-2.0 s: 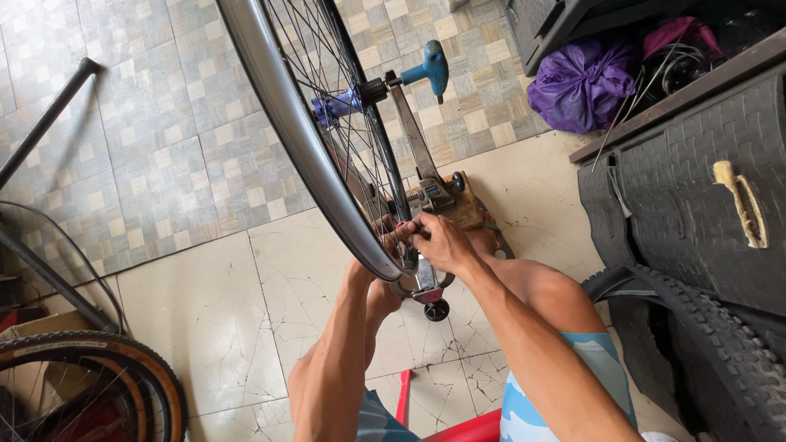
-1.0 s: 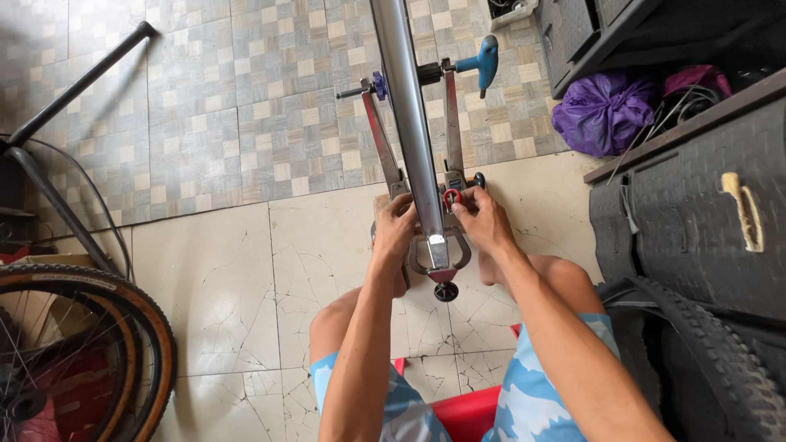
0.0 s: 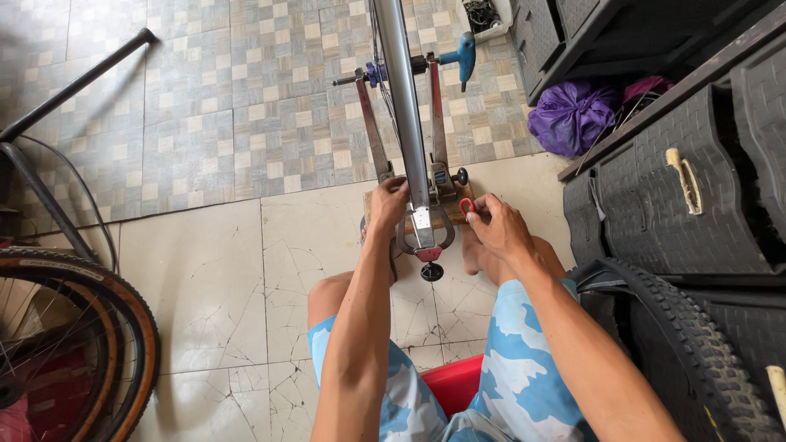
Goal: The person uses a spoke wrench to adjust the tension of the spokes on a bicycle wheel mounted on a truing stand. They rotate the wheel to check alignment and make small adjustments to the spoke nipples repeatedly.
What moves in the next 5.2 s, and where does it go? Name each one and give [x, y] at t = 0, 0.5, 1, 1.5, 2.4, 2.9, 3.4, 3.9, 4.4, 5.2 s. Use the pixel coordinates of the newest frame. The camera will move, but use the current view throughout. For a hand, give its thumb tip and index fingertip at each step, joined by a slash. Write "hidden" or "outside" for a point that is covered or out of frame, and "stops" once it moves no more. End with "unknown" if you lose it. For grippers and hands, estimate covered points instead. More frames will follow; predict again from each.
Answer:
silver-rimmed bicycle wheel with blue hub: [398, 76] [400, 77] [398, 77] [399, 75] [399, 74] [398, 74] [397, 75] [396, 77] [395, 74] [372, 85]
small red spoke wrench: [468, 206] [462, 209] [461, 209] [462, 209] [461, 211] [460, 210] [460, 210] [460, 211] [461, 198] [435, 177]
left hand: [408, 181]/[405, 178] [409, 139]/[401, 130] [418, 202]/[412, 192] [424, 191]/[397, 155] [415, 191]/[411, 181] [411, 176]/[406, 165] [406, 162]/[402, 151] [411, 185]/[406, 178] [414, 184]/[406, 178] [407, 187]/[407, 191]
right hand: [470, 214]/[476, 209] [465, 216]/[472, 210] [465, 216]/[472, 210] [465, 217]/[471, 212] [464, 217]/[470, 212] [463, 217]/[470, 213] [464, 218]/[469, 214] [462, 218]/[468, 214] [462, 205]/[469, 202] [436, 183]/[439, 183]

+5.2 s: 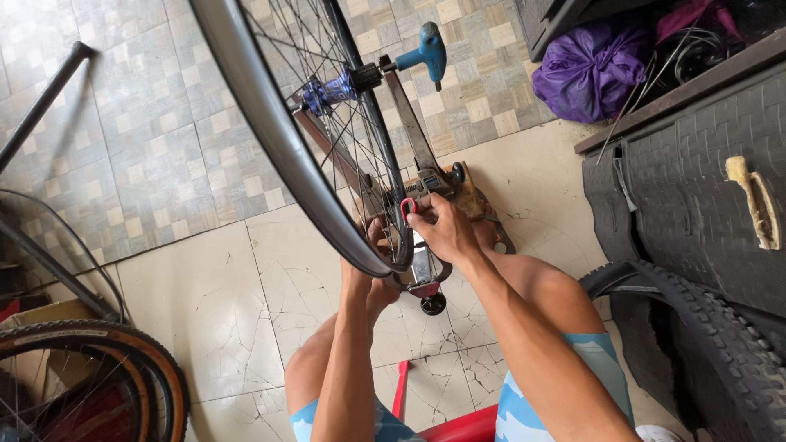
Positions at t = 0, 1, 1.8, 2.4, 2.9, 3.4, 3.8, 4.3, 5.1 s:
small red spoke wrench: [409, 207] [407, 216] [389, 231] [398, 226] [408, 215] [398, 223] [403, 225] [400, 223] [404, 215]
left hand: [378, 221]/[381, 220] [387, 224]/[384, 226] [386, 226]/[389, 226] [389, 214]/[390, 225] [394, 207]/[393, 205] [402, 220]/[397, 226] [407, 218]/[400, 224] [400, 215]/[398, 222] [370, 210]/[377, 213]
right hand: [411, 217]/[415, 212] [408, 225]/[414, 221] [396, 239]/[399, 229] [398, 229]/[395, 222] [409, 223]/[416, 221] [405, 229]/[403, 225] [410, 228]/[399, 223] [401, 234]/[410, 231] [407, 223]/[410, 220]

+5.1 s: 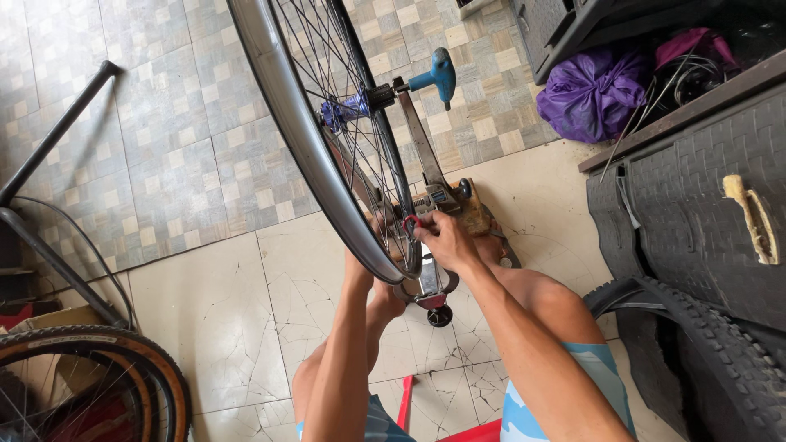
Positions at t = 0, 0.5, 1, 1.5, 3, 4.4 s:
silver-rimmed bicycle wheel with blue hub: [332, 115] [328, 113] [329, 116] [365, 117] [336, 113] [389, 93]
small red spoke wrench: [413, 223] [411, 230] [401, 238] hidden [413, 231] [414, 231]
left hand: [381, 217]/[387, 220] [394, 224]/[389, 228] [395, 229]/[391, 240] [401, 230]/[401, 227] [411, 227]/[409, 231] [401, 232]/[403, 230]

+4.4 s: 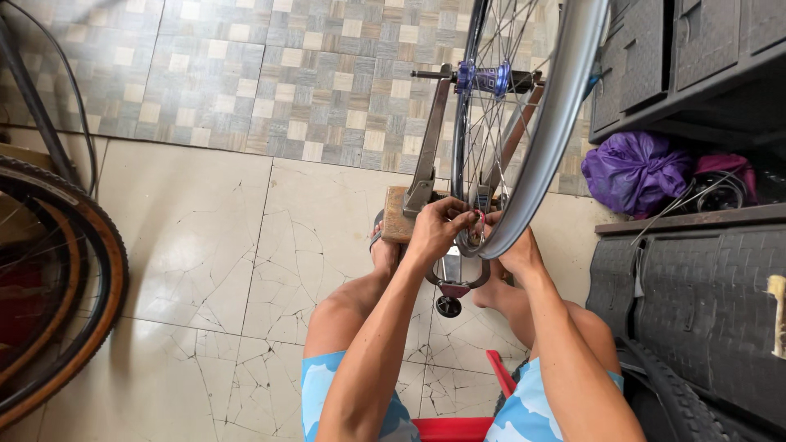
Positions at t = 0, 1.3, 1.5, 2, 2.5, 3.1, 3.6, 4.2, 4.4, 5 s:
silver-rimmed bicycle wheel with blue hub: [522, 86] [520, 96] [518, 97] [494, 99] [512, 99] [515, 101] [500, 100] [516, 103] [518, 111] [517, 112]
small red spoke wrench: [479, 219] [477, 224] [474, 219] [473, 220] [472, 221] [471, 225] [496, 233] [535, 243] [543, 267] [539, 280]
left hand: [473, 214]/[471, 213] [484, 217]/[476, 224] [460, 194]/[461, 210] [468, 211]/[463, 208] [477, 212]/[470, 219] [481, 220]/[468, 227] [468, 207]/[465, 211] [459, 246]/[474, 216] [474, 238]/[482, 220] [483, 255]/[482, 241]
right hand: [481, 225]/[481, 224] [477, 233]/[470, 224] [480, 225]/[480, 224] [481, 227]/[483, 227] [480, 232]/[481, 224] [483, 234]/[478, 225] [483, 226]/[486, 217] [539, 253]/[547, 245] [546, 277]/[554, 269] [541, 291]/[548, 283]

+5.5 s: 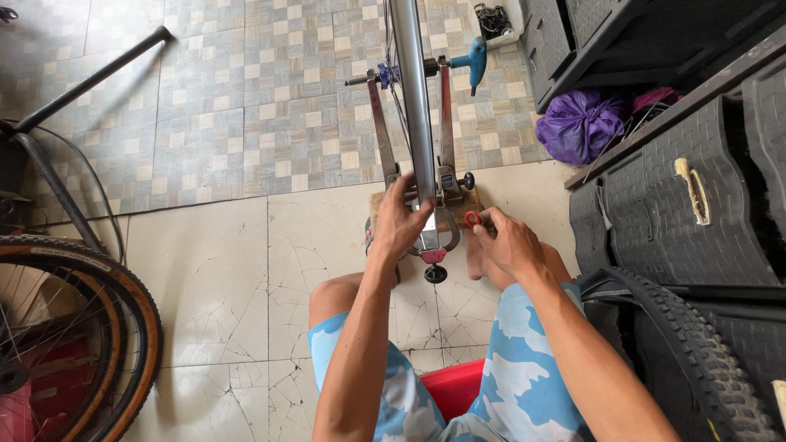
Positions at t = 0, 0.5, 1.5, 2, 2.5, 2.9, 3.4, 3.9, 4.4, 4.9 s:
left hand: [433, 201]/[414, 173] [425, 200]/[419, 191] [424, 198]/[418, 186] [423, 199]/[418, 190] [423, 202]/[416, 191] [422, 200]/[413, 190] [423, 204]/[417, 194] [421, 207]/[416, 199] [423, 208]/[416, 200] [423, 203]/[416, 193]

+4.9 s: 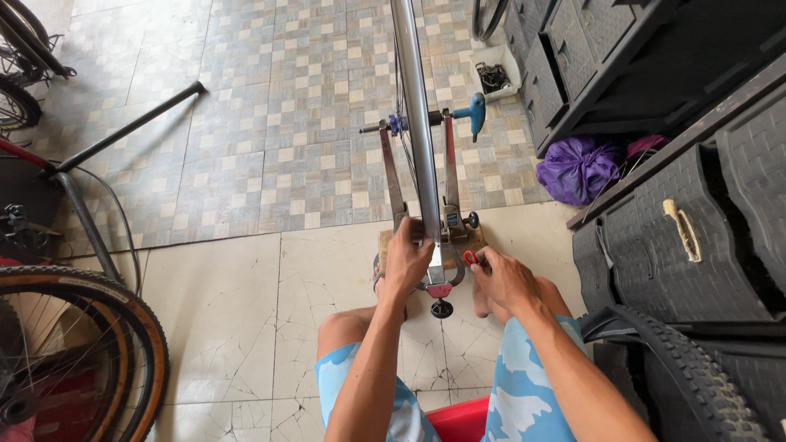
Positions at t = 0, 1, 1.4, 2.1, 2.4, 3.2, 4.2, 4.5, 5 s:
left hand: [428, 235]/[422, 226] [401, 219]/[407, 204] [422, 275]/[417, 265] [424, 279]/[414, 268] stops

